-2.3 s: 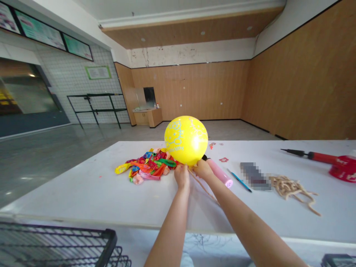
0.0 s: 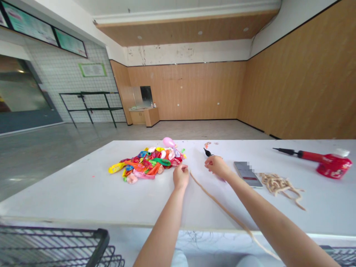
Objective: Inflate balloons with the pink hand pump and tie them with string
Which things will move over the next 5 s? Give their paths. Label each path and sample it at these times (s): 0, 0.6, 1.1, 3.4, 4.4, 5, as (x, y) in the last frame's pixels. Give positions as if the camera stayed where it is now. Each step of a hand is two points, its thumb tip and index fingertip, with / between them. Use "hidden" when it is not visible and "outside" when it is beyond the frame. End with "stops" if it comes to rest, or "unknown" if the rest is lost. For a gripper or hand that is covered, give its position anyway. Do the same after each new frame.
pink hand pump: (211, 157) (212, 161) (220, 166) (220, 166) (223, 164) (237, 141)
length of beige string: (227, 211) (228, 214) (224, 193) (226, 153) (241, 154) (241, 154)
left hand: (185, 169)/(188, 167) (194, 176)/(196, 174) (189, 162)/(190, 162) (191, 167)/(189, 168) (198, 173)/(197, 169) (198, 173)/(195, 165)
right hand: (207, 166)/(205, 166) (213, 165)/(212, 164) (199, 178)/(203, 182) (238, 144)/(240, 144) (223, 167)/(224, 161) (240, 146)/(235, 140)

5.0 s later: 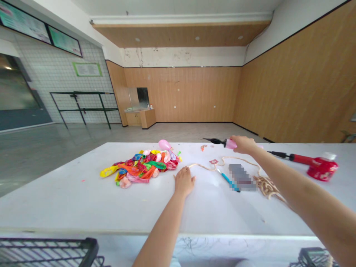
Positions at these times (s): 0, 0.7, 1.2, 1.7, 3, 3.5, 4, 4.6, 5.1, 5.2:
pink hand pump: (233, 145) (209, 181) (212, 179) (217, 184) (211, 180) (210, 190) stops
green Hello Kitty balloon: (156, 165) (156, 165) (170, 164) (183, 163) (192, 170) (173, 162) (175, 161) (177, 158) stops
left hand: (193, 177)/(190, 169) (176, 167)/(178, 166) (161, 163)/(163, 165) (180, 157)/(178, 159) (194, 164)/(195, 167) (172, 158)/(173, 157) (176, 157)/(177, 156) (182, 157)/(184, 158) stops
right hand: (235, 150)/(231, 143) (204, 169)/(200, 176) (204, 168)/(200, 173) (206, 174)/(196, 171) (204, 171)/(200, 170) (202, 180)/(199, 184) (201, 184)/(198, 185) (200, 181)/(198, 183) stops

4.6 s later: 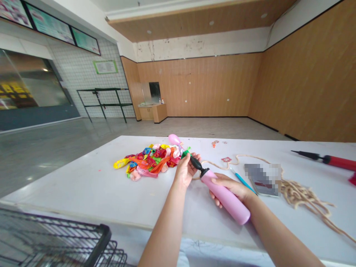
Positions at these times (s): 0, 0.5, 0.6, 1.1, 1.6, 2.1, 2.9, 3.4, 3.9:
pink hand pump: (222, 194) (220, 193) (220, 194) (220, 195) (220, 195) (220, 194) (217, 196) (200, 187) (199, 189)
green Hello Kitty balloon: (185, 154) (185, 152) (185, 152) (184, 153) (183, 155) (184, 154) (182, 158) (170, 150) (158, 142)
right hand: (211, 180)/(208, 182) (209, 180)/(205, 180) (209, 180)/(206, 180) (210, 179)/(205, 182) (210, 178)/(202, 182) (210, 178)/(206, 185) (205, 183)/(202, 182) (198, 194)/(196, 186) (207, 211)/(205, 184)

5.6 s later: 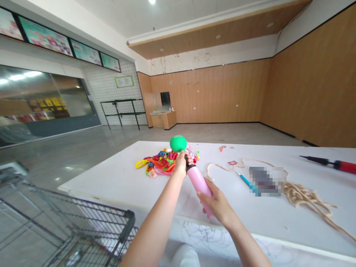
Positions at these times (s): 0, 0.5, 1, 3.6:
pink hand pump: (200, 185) (204, 198) (198, 185) (202, 182)
green Hello Kitty balloon: (178, 144) (171, 144) (177, 151) (174, 149)
right hand: (198, 193)/(199, 180) (207, 214)/(208, 194) (201, 198)/(204, 179) (206, 195)/(207, 179)

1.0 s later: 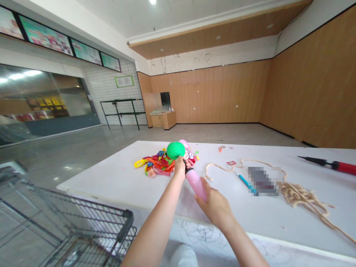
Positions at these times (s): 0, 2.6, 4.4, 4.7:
pink hand pump: (196, 185) (200, 182) (199, 183) (206, 194)
right hand: (199, 197)/(203, 179) (204, 195)/(206, 179) (204, 194)/(205, 178) (214, 207)/(211, 187)

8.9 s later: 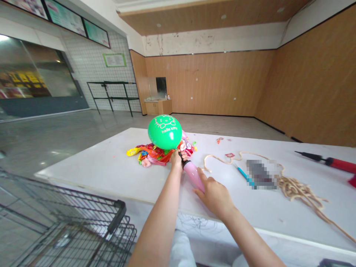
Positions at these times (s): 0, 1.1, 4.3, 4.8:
pink hand pump: (194, 177) (208, 188) (196, 176) (200, 181)
right hand: (197, 189)/(200, 168) (216, 205)/(214, 180) (198, 188)/(203, 170) (205, 194)/(207, 175)

